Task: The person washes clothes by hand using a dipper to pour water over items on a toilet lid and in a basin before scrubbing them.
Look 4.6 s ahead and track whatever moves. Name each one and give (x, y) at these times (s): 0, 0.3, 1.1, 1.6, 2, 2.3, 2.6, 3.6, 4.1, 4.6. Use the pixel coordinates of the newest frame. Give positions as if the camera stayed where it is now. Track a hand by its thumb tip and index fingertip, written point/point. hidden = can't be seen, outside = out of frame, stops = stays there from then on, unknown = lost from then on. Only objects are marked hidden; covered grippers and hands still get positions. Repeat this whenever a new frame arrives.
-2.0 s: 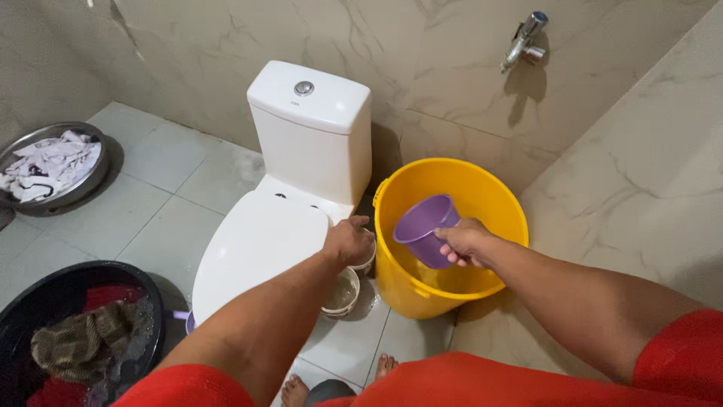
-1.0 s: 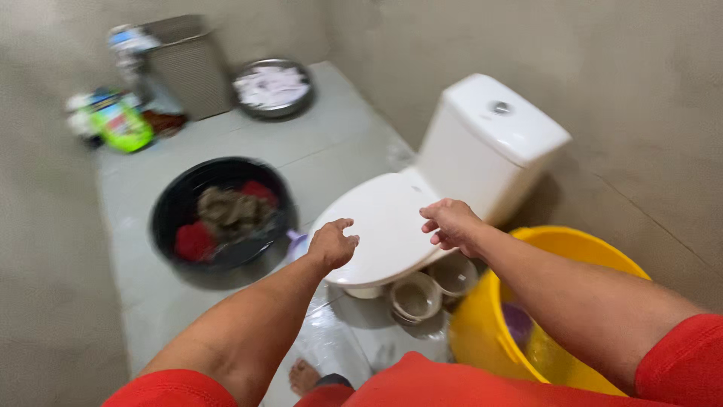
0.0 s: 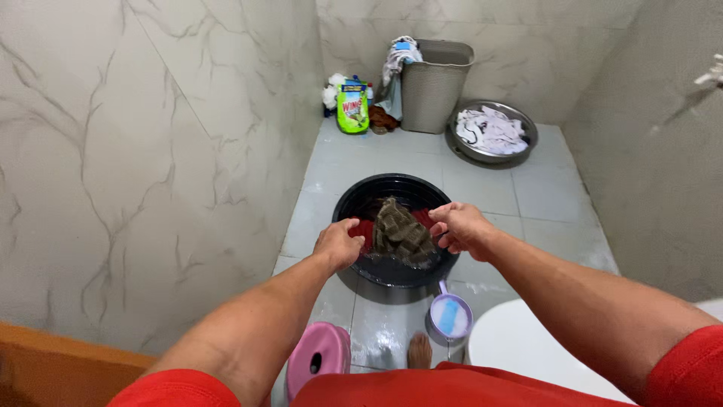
brown striped towel: (401, 233) (401, 233) (401, 233) (401, 233) (401, 233) (396, 231) (392, 238) (382, 267) (398, 254) (390, 272)
left hand: (361, 239)/(355, 221) (367, 189)/(360, 173) (382, 131)/(379, 119) (379, 151)/(384, 144) (376, 187)/(381, 178) (378, 235)/(385, 222) (378, 251)/(387, 237) (373, 266)/(369, 264) (376, 248)/(378, 248) (371, 266)/(371, 251)
right hand: (432, 213)/(435, 217) (434, 165)/(436, 166) (443, 117)/(447, 118) (428, 162)/(433, 166) (421, 199)/(431, 198) (406, 241)/(421, 228) (395, 254)/(405, 236) (375, 274)/(379, 270) (393, 226)/(389, 231) (394, 260)/(400, 247)

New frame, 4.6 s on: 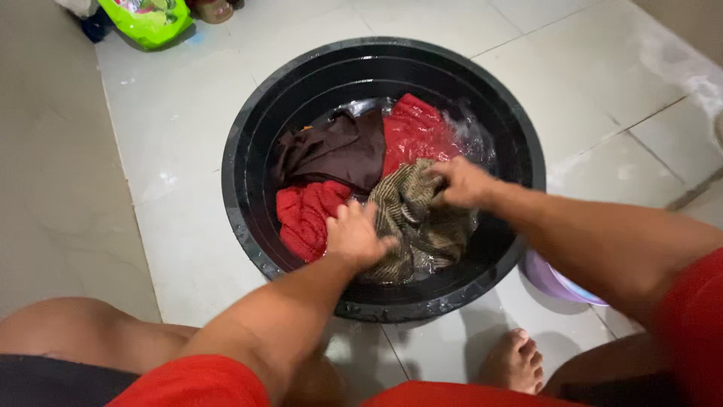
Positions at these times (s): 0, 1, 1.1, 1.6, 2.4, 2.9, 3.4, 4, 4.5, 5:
brown striped towel: (416, 220) (434, 217) (439, 194) (441, 164) (406, 207) (397, 216) (385, 201) (368, 148) (371, 152) (402, 115)
left hand: (393, 244)/(370, 212) (428, 260)/(409, 208) (455, 236)/(439, 197) (410, 151)/(394, 163) (419, 161)/(410, 143) (373, 165)/(368, 160) (403, 135)/(397, 147) (328, 47)/(359, 59) (272, 33)/(303, 34) (236, 25)/(281, 16)
right hand: (432, 206)/(424, 171) (444, 169)/(441, 184) (450, 141)/(438, 155) (532, 85)/(541, 74) (465, 198)/(454, 127) (483, 161)/(471, 158) (409, 106)/(404, 90) (386, 258)/(374, 241) (460, 239)/(455, 242) (556, 93)/(544, 68)

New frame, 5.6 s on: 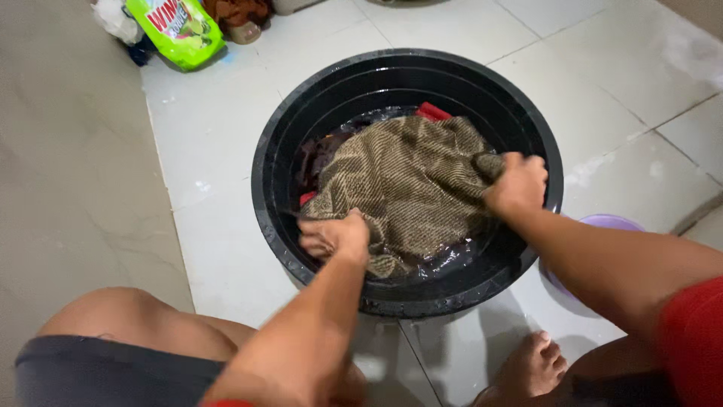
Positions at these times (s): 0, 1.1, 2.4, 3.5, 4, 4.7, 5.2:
brown striped towel: (401, 187) (386, 200) (412, 221) (439, 115) (427, 147) (428, 155) (424, 157)
left hand: (358, 213)/(299, 219) (400, 181)/(421, 193) (402, 231)/(395, 240) (439, 96)/(387, 99) (386, 97)/(429, 116) (438, 115)/(391, 99) (410, 149)/(401, 153)
right hand: (491, 191)/(503, 165) (419, 213)/(406, 209) (427, 249)/(416, 229) (502, 79)/(450, 93) (428, 136)/(439, 97) (453, 110)/(430, 127) (477, 87)/(450, 126)

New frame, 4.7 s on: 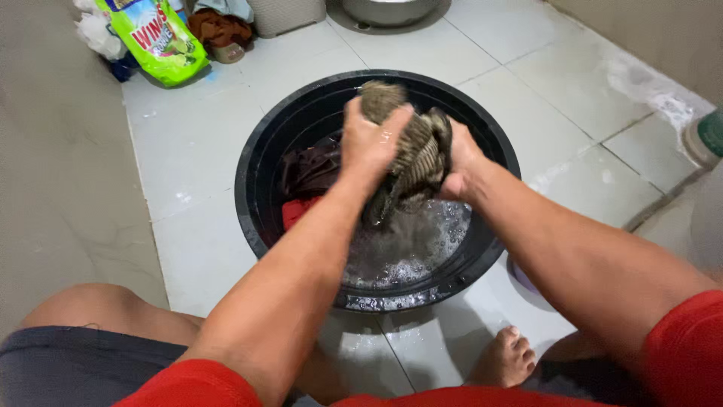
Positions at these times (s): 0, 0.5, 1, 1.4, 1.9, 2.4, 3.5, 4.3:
brown striped towel: (404, 149) (402, 153) (355, 183) (345, 182) (365, 179) (408, 146) (372, 197) (371, 205)
left hand: (412, 112)/(371, 101) (388, 146)/(381, 151) (287, 174)/(286, 175) (294, 175)/(299, 184) (270, 172)/(275, 175) (292, 123)/(313, 123) (308, 216)/(303, 228) (347, 170)/(339, 152)
right hand: (424, 110)/(406, 125) (444, 91)/(422, 126) (473, 148)/(468, 153) (391, 186)/(399, 212) (446, 138)/(437, 142) (514, 76)/(500, 75) (449, 195)/(437, 197) (426, 196)/(416, 188)

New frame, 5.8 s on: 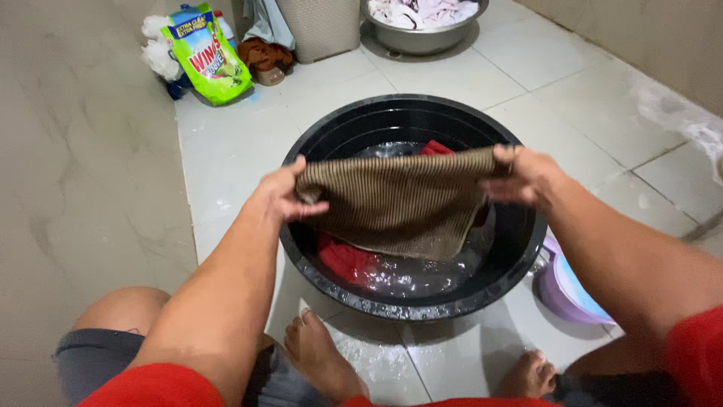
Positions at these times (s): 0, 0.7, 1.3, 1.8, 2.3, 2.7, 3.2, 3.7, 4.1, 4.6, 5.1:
brown striped towel: (398, 203) (414, 194) (416, 213) (394, 207) (382, 232) (443, 193) (425, 187) (416, 101) (401, 202) (401, 191) (393, 175)
left hand: (302, 158)/(318, 167) (367, 229)/(359, 245) (403, 273)/(395, 257) (382, 266)/(377, 271) (367, 285)/(366, 270) (370, 195)/(367, 185) (355, 146)/(345, 141) (336, 61)/(320, 47) (334, 235)/(327, 221) (334, 175)/(327, 172) (349, 169)/(336, 144)
right hand: (495, 152)/(492, 157) (523, 158)/(518, 167) (465, 253)/(450, 230) (451, 257)/(435, 239) (454, 234)/(439, 238) (517, 172)/(506, 173) (531, 141)/(522, 142) (541, 67)/(523, 55) (492, 220)/(475, 208) (477, 178)/(475, 174) (438, 157)/(431, 135)

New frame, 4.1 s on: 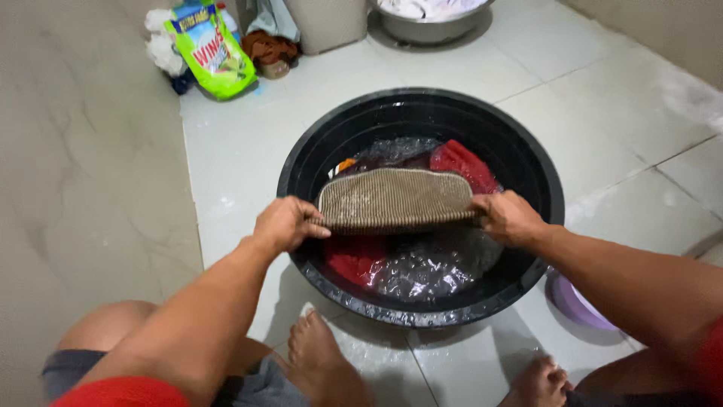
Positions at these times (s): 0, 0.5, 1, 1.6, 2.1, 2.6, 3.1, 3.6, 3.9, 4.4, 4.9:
brown striped towel: (395, 201) (397, 191) (389, 174) (390, 166) (486, 160) outside outside outside outside hidden hidden
red cloth: (463, 164) (463, 164) (463, 164) (463, 164) (463, 164) (463, 164) (463, 164) (463, 164) (463, 164) (463, 164) (383, 186)
dark brown garment: (390, 163) (390, 163) (390, 163) (390, 163) (390, 163) (390, 163) (390, 163) (390, 163) (390, 163) (390, 163) (320, 171)
left hand: (327, 234)/(321, 220) (329, 175)/(322, 171) (344, 169)/(332, 144) (332, 171)/(340, 158) (410, 130)/(416, 119) outside outside (657, 216)/outside (510, 209)/(527, 167) (380, 255)/(384, 239) (364, 222)/(336, 172)
right hand: (484, 220)/(467, 208) (471, 178)/(468, 174) (433, 157)/(426, 136) (441, 158)/(437, 151) (587, 144)/(573, 137) outside outside outside (660, 187)/(640, 170) (446, 225)/(435, 204) (440, 216)/(437, 199)

